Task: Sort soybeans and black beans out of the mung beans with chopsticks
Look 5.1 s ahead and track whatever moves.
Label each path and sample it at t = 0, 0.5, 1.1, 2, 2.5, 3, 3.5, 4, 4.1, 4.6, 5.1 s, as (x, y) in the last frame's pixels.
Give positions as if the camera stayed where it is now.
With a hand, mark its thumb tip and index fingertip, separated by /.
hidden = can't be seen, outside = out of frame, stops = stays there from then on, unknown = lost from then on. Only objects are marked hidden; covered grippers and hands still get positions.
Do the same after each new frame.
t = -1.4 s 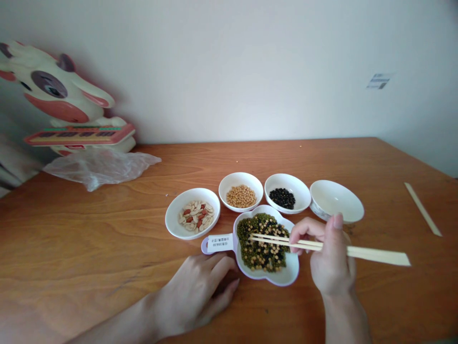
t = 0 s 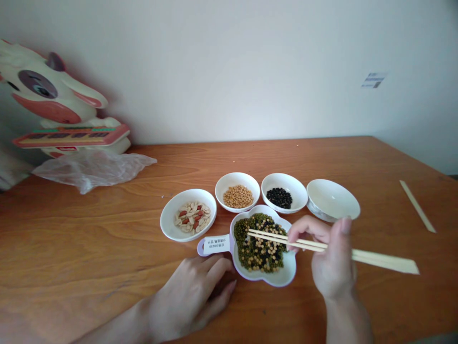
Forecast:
pair of wooden chopsticks: (323, 248) (311, 245) (309, 245) (308, 245) (311, 246) stops
right hand: (355, 220)/(294, 248) (323, 221)/(281, 244) (319, 220)/(280, 246) (322, 221)/(280, 246) (325, 221)/(282, 247) (328, 221)/(283, 246) (328, 221)/(283, 246) (323, 220)/(281, 245) (324, 221)/(281, 245) (324, 222)/(280, 246) (328, 222)/(282, 246)

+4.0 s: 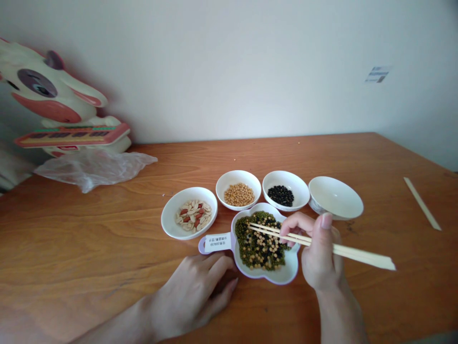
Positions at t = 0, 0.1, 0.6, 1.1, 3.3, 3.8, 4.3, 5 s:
pair of wooden chopsticks: (312, 243) (313, 243) (312, 243) (314, 244) (337, 242) (347, 244) (350, 249) (351, 248)
right hand: (325, 217)/(282, 243) (327, 218)/(283, 243) (326, 219)/(282, 244) (331, 219)/(284, 244) (381, 220)/(304, 240) (385, 219)/(306, 242) (369, 223)/(310, 245) (367, 222)/(312, 243)

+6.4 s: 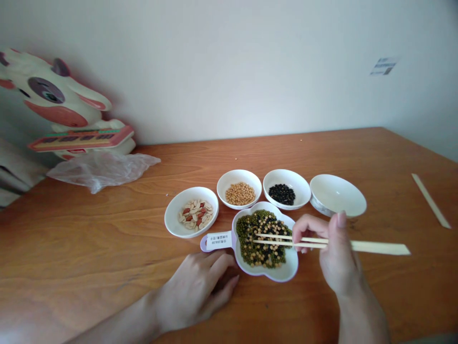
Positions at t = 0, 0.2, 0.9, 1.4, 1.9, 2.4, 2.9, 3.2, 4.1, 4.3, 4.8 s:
pair of wooden chopsticks: (326, 244) (324, 244) (321, 242) (321, 243) (322, 245) (342, 250) (362, 244) (371, 241) (313, 241) stops
right hand: (342, 215)/(297, 251) (339, 216)/(295, 250) (335, 214)/(292, 248) (330, 214)/(292, 250) (322, 216)/(294, 254) (366, 220)/(308, 252) unknown

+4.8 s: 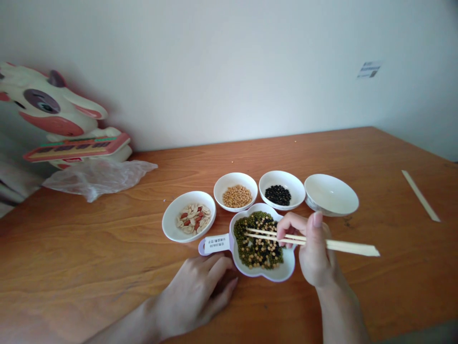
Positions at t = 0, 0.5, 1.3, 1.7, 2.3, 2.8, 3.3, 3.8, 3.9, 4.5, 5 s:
pair of wooden chopsticks: (306, 241) (307, 243) (329, 234) (326, 233) (310, 242) (306, 240) (305, 239) (329, 246) (350, 250) (345, 244) (306, 240)
right hand: (315, 215)/(281, 246) (316, 217)/(283, 249) (401, 228)/(311, 226) (387, 220)/(304, 227) (323, 217)/(283, 243) (316, 216)/(280, 242) (314, 213)/(279, 241) (392, 235)/(304, 239) outside/(330, 241) (428, 239)/(320, 234) (320, 218)/(281, 244)

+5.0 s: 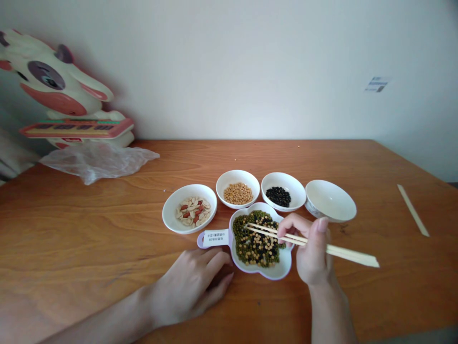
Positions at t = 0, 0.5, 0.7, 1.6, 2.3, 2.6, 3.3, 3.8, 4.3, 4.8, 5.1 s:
pair of wooden chopsticks: (306, 242) (305, 240) (304, 240) (360, 251) (321, 242) (319, 241) (319, 242) (316, 241) (323, 243) (344, 242) (329, 231)
right hand: (323, 221)/(279, 244) (318, 219)/(277, 242) (317, 219)/(277, 242) (454, 271)/(345, 233) (350, 222)/(291, 240) (342, 222)/(290, 240) (341, 219)/(289, 239) (337, 220)/(287, 239) (349, 222)/(291, 239) (431, 241)/(323, 229) (387, 215)/(301, 219)

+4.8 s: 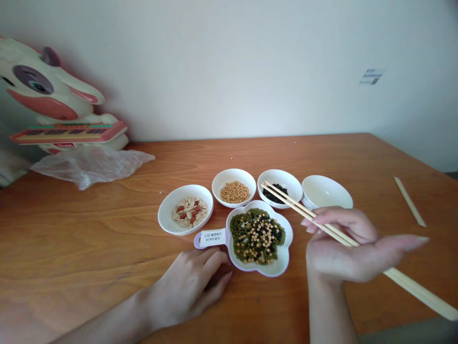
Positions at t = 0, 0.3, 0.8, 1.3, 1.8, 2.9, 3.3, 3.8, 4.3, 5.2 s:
pair of wooden chopsticks: (339, 236) (323, 225) (317, 236) (312, 233) (311, 232) (349, 238) (315, 237) (319, 238) (321, 237) (318, 234)
right hand: (424, 232)/(318, 224) (380, 208)/(296, 215) (340, 213)/(287, 234) (328, 212)/(283, 232) (329, 211)/(283, 231) (440, 244)/(332, 228) (333, 213)/(286, 236) (338, 217)/(288, 238) (341, 215)/(289, 236) (339, 214)/(288, 231)

